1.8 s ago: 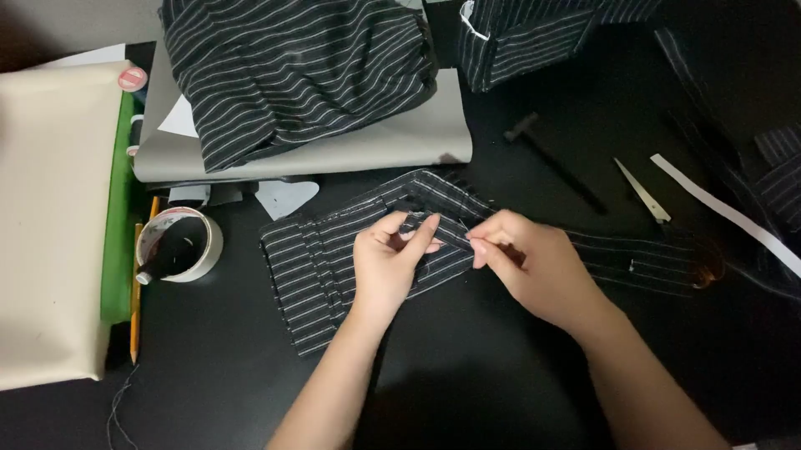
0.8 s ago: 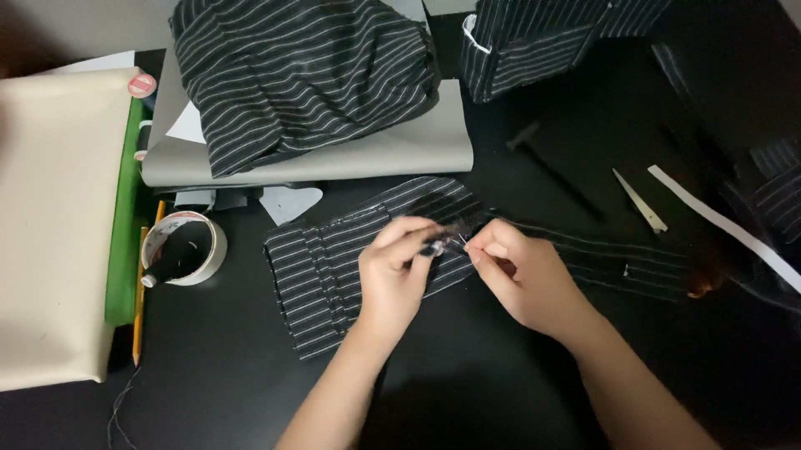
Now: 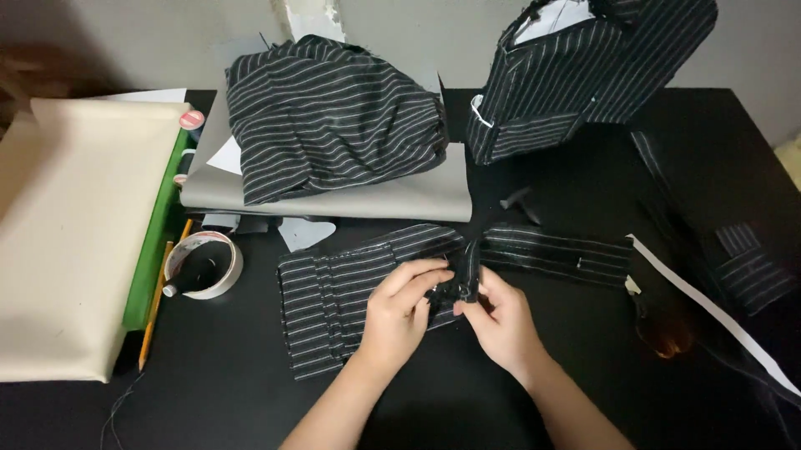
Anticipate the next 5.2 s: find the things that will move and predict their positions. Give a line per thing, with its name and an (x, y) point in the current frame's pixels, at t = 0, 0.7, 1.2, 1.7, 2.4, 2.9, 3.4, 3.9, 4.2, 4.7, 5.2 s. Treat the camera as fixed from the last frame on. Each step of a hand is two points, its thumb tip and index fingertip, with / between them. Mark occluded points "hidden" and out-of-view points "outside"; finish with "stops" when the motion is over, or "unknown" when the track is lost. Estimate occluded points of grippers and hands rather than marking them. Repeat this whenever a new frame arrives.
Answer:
long pinstriped fabric strip with zipper: (516, 247) (459, 253) (476, 266) (464, 340) (481, 344) (483, 350) stops
left hand: (424, 282)/(452, 273) (368, 239)/(364, 243) (409, 262)/(400, 269) (403, 253)/(395, 257) (451, 278)/(441, 269) (449, 277)/(442, 271) (450, 281)/(445, 273) (433, 270)/(430, 261) (434, 272)/(432, 263) (442, 273)/(440, 264) (446, 275)/(446, 264)
right hand: (461, 297)/(448, 278) (487, 297)/(482, 308) (483, 286)/(471, 237) (473, 311)/(459, 317) (469, 280)/(458, 284) (461, 287)/(444, 275) (467, 277)/(462, 274) (548, 228)/(535, 236) (632, 234)/(614, 250) (485, 261)/(506, 270) (472, 300)/(488, 292)

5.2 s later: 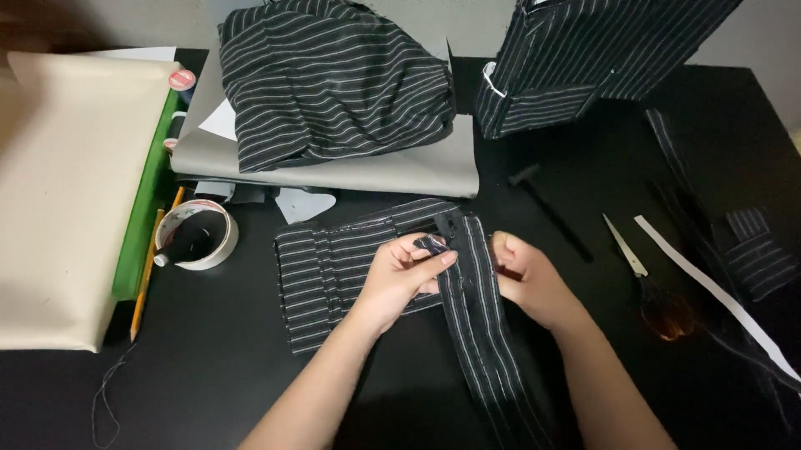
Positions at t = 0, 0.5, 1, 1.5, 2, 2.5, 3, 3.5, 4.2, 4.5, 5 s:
long pinstriped fabric strip with zipper: (486, 335) (484, 334) (484, 335) (484, 335) (492, 343) (502, 338) (502, 339) (487, 328) (488, 327) (469, 283) (528, 287)
sewing needle with thread: hidden (491, 236) (493, 231) (497, 219) hidden hidden hidden hidden hidden hidden hidden
left hand: (455, 256)/(455, 244) (455, 257)/(456, 243) (454, 261)/(456, 246) (447, 262)/(449, 245) (471, 270)/(452, 224) (465, 259)/(463, 257) (483, 283)/(482, 257) (468, 264)/(462, 234) (447, 249)/(445, 242) (402, 217)/(401, 216) (472, 261)/(463, 260)
right hand: (479, 282)/(497, 274) (499, 244)/(530, 260) (503, 235)/(538, 255) (498, 226)/(526, 247) (465, 274)/(498, 267) (485, 277)/(505, 258) (480, 251)/(536, 250) (493, 247)/(528, 248) (489, 282)/(520, 266) (490, 305)/(509, 276) (479, 265)/(517, 261)

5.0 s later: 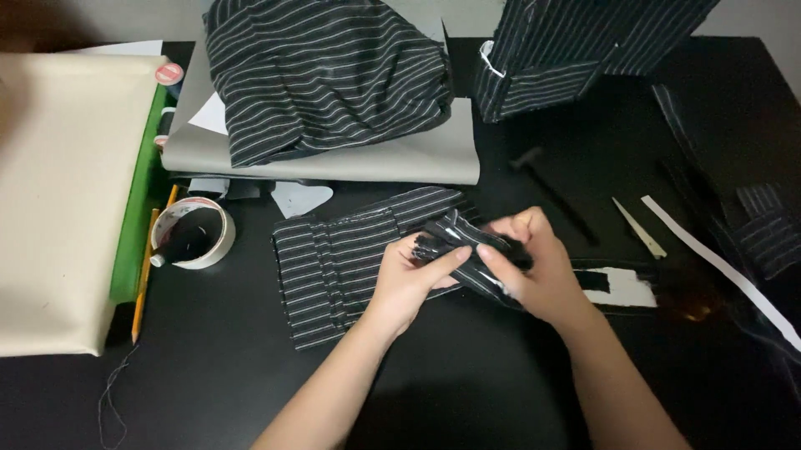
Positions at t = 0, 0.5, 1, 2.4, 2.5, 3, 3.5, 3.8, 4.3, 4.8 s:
long pinstriped fabric strip with zipper: (532, 275) (537, 274) (537, 273) (524, 265) (529, 262) (546, 255) (549, 252) (546, 233) (538, 238) (541, 237)
left hand: (474, 251)/(464, 250) (470, 255)/(466, 247) (458, 240)/(454, 236) (453, 238)/(446, 261) (449, 239)/(442, 260) (448, 238)/(441, 260) (456, 248)/(464, 237) (452, 257)/(462, 240) (452, 235)/(440, 232) (459, 238)/(448, 236)
right hand: (481, 254)/(520, 248) (482, 257)/(518, 253) (508, 230)/(548, 236) (492, 241)/(494, 244) (491, 245)/(484, 246) (483, 263)/(474, 262) (485, 263)/(473, 266) (481, 263)/(471, 263) stops

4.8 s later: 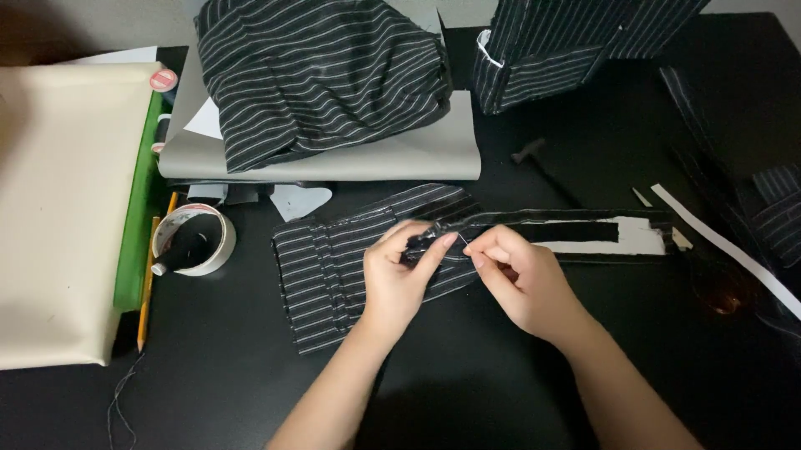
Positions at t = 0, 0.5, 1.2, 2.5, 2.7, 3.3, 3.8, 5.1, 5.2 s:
long pinstriped fabric strip with zipper: (541, 233) (538, 211) (538, 205) (486, 196) (481, 232) (477, 238) (469, 279) (500, 316) (500, 318)
left hand: (456, 236)/(445, 235) (443, 254)/(455, 242) (444, 255)/(464, 248) (406, 217)/(407, 214) (416, 234)/(416, 233) (384, 207)/(384, 218) (368, 203)/(370, 208) (458, 252)/(453, 247) (460, 248)/(458, 241)
right hand: (479, 257)/(467, 259) (478, 259)/(469, 260) (479, 256)/(466, 255) (532, 218)/(533, 177) (517, 225)/(518, 170) (486, 265)/(489, 219) (502, 254)/(491, 252) (606, 184)/(600, 187) (640, 174)/(630, 179)

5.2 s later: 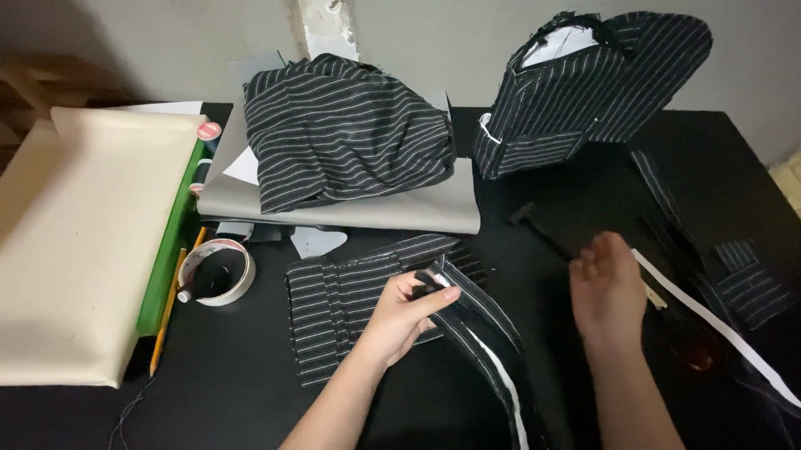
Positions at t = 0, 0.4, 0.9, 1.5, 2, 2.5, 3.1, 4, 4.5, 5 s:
long pinstriped fabric strip with zipper: (498, 354) (496, 353) (498, 351) (497, 350) (503, 354) (502, 346) (506, 345) (452, 333) (457, 343) (445, 314)
left hand: (465, 289)/(463, 283) (463, 292)/(463, 283) (468, 291)/(462, 285) (466, 292)/(464, 280) (464, 295)/(463, 288) (461, 288)/(454, 283) (468, 291)/(450, 253) (459, 284)/(471, 267) (454, 284)/(466, 284) (409, 256)/(421, 257)
right hand: (614, 236)/(606, 239) (583, 250)/(574, 253) (477, 297)/(489, 305) (498, 267)/(516, 278) (508, 259)/(538, 281) (509, 267)/(523, 274) (484, 282)/(526, 277) (499, 270)/(538, 274) (499, 279)/(532, 277) (459, 339)/(492, 315)

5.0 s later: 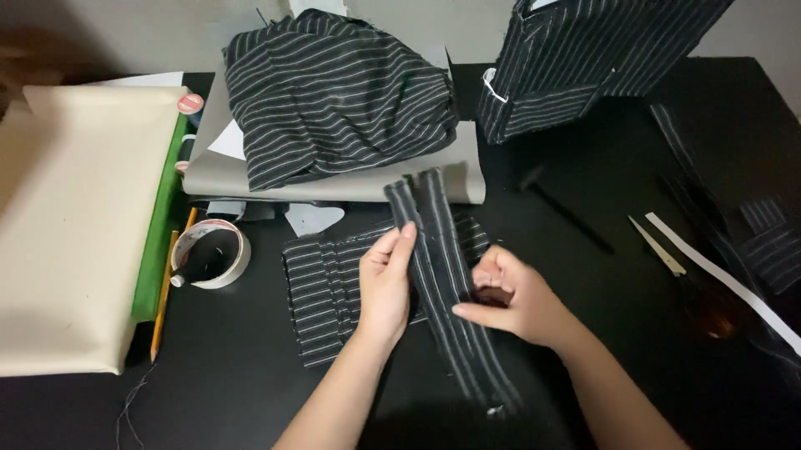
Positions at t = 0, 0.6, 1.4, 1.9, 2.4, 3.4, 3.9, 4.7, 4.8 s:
long pinstriped fabric strip with zipper: (447, 290) (488, 304) (494, 259) (540, 286) (578, 300) (549, 293) (564, 289) (567, 278) (568, 278)
sewing needle with thread: hidden hidden hidden hidden hidden (515, 236) (471, 266) (474, 265) hidden
left hand: (408, 231)/(420, 231) (403, 236)/(406, 231) (385, 225)/(379, 243) (466, 259)/(458, 253) (466, 282)/(463, 273) (459, 256)/(454, 259) (459, 253)/(456, 256) (468, 270)/(467, 263) (466, 272)/(469, 262)
right hand: (463, 316)/(497, 290) (509, 306)/(525, 287) (557, 278)/(569, 263) (526, 242)/(555, 250) (504, 260)/(534, 263) (525, 254)/(514, 228) (485, 284)/(479, 284) (483, 277)/(479, 282) (483, 277)/(479, 283)

